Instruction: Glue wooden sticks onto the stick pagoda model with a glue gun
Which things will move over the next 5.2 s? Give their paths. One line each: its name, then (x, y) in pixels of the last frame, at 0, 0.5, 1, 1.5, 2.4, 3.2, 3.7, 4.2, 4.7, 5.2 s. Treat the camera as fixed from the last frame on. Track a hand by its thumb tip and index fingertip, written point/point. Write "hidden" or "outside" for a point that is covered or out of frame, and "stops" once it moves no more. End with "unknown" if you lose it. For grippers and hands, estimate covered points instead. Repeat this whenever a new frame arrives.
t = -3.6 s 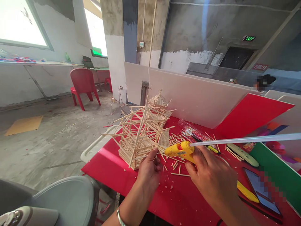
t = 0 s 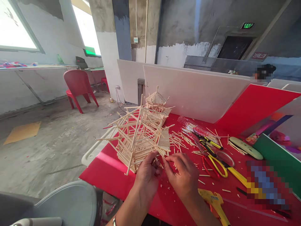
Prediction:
short wooden stick: hidden hidden hidden hidden hidden hidden hidden hidden (170, 157) (167, 177)
left hand: (156, 153)/(153, 153) (156, 153)/(153, 154) (156, 153)/(154, 154) (156, 152)/(154, 153) (156, 152)/(155, 153) (156, 152)/(154, 154) (155, 154)/(154, 154) (148, 172)/(151, 171) (157, 175)/(156, 175) (164, 172)/(160, 172)
right hand: (168, 159)/(167, 161) (168, 159)/(167, 160) (166, 160)/(166, 159) (167, 160)/(165, 158) (167, 160)/(164, 159) (167, 160)/(164, 158) (185, 158)/(182, 154) (173, 161)/(172, 161) (171, 160)/(172, 163) (173, 183)/(168, 180)

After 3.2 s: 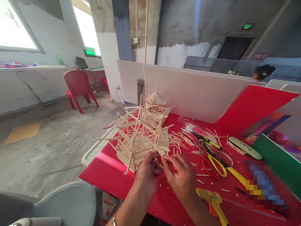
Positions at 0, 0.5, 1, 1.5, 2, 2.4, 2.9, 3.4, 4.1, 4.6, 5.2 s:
yellow hot glue gun: (213, 200) (213, 200) (213, 200) (213, 200) (213, 200) (213, 200) (213, 200) (213, 200) (218, 185) (220, 177) (203, 159)
short wooden stick: hidden hidden hidden (170, 157) (166, 176) (166, 172) (159, 157) (160, 162) (165, 169) (158, 168) (156, 159)
left hand: (156, 152)/(153, 153) (154, 154)/(154, 153) (147, 172)/(150, 170) (156, 174)/(155, 175) (163, 171)/(159, 172) (163, 170)/(160, 170) (156, 159)/(155, 159) (159, 164)/(156, 164) (171, 177)/(165, 173) (162, 175)/(157, 172) (159, 166)/(156, 161)
right hand: (166, 160)/(164, 158) (184, 158)/(181, 154) (172, 160)/(171, 161) (170, 160)/(172, 162) (172, 182)/(167, 180) (175, 182)/(172, 181) (166, 166)/(163, 164) (168, 171)/(164, 168) unknown

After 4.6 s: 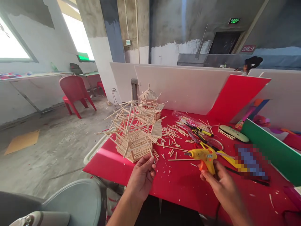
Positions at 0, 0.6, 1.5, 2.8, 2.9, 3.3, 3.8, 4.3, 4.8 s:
yellow hot glue gun: (206, 156) (184, 138) (183, 138) (180, 137) (180, 137) (179, 137) (174, 137) (171, 137) (170, 138)
short wooden stick: (151, 154) (151, 147) (149, 143) (150, 141) stops
left hand: (155, 159)/(151, 157) (153, 152)/(150, 149) (152, 145)/(149, 146) (151, 142)/(148, 144) stops
right hand: (205, 170)/(206, 163) (178, 151)/(187, 147) (177, 151)/(187, 148) (174, 149)/(187, 151) (174, 149)/(187, 151) (174, 149)/(186, 149) (173, 146)/(183, 140) (175, 145)/(181, 139) (177, 144)/(181, 138)

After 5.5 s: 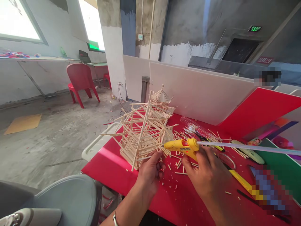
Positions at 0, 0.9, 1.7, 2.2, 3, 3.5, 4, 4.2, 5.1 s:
yellow hot glue gun: (185, 147) (182, 146) (189, 154) (189, 156) (193, 160) (195, 160) (213, 173) (216, 184) (212, 190)
left hand: (162, 151)/(159, 153) (162, 152)/(159, 152) (162, 151)/(160, 153) (161, 150)/(157, 153) (161, 150)/(158, 152) (161, 149)/(157, 152) (162, 149)/(157, 152) (161, 149)/(157, 151) (169, 160)/(163, 159)
right hand: (189, 152)/(194, 148) (186, 151)/(190, 149) (192, 157)/(198, 155) (192, 159)/(199, 160) (195, 164)/(202, 160) (197, 164)/(204, 162) (208, 181)/(219, 176) (209, 190)/(217, 187) (191, 183)/(193, 172)

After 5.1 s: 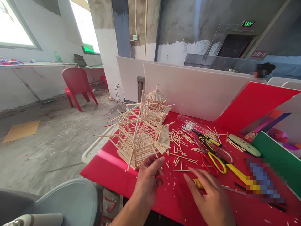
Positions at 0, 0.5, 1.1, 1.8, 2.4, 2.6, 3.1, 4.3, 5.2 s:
yellow hot glue gun: (199, 183) (199, 183) (199, 183) (199, 183) (199, 183) (199, 183) (199, 183) (199, 183) (209, 187)
left hand: (165, 158)/(159, 158) (167, 168)/(168, 172) (171, 166)/(169, 175) (171, 168)/(169, 175) (162, 174)/(162, 173) (158, 171)/(160, 174) (160, 167)/(160, 175) (156, 157)/(159, 161) (167, 168)/(166, 174)
right hand: (187, 180)/(189, 169) (174, 173)/(169, 164) (172, 169)/(168, 169) (170, 171)/(165, 170) (163, 172)/(158, 170) (161, 172)/(156, 170) (161, 172)/(156, 169) (168, 172)/(162, 167) (215, 200)/(216, 198)

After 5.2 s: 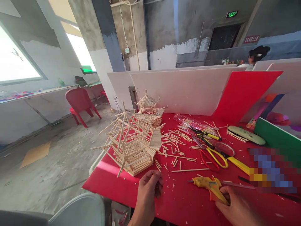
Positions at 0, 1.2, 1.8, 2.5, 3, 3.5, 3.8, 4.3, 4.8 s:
yellow hot glue gun: (211, 185) (199, 169) (211, 164) (198, 167) (195, 164) (192, 164) (190, 164) stops
short wooden stick: hidden hidden (161, 172) (149, 160) (148, 156) (147, 155) stops
left hand: (160, 171)/(160, 177) (160, 167)/(160, 168) (166, 177)/(162, 179) (152, 165)/(148, 161) (152, 161)/(148, 160) (153, 159)/(152, 159) (153, 158)/(149, 157) (150, 156)/(147, 158) (149, 153)/(147, 156)
right hand: (219, 198)/(220, 196) (197, 180)/(198, 170) (210, 178)/(207, 174) (199, 179)/(198, 178) (196, 176)/(195, 178) (193, 175)/(194, 176) (191, 175)/(192, 176) (191, 176)/(192, 178) (190, 176)/(190, 174)

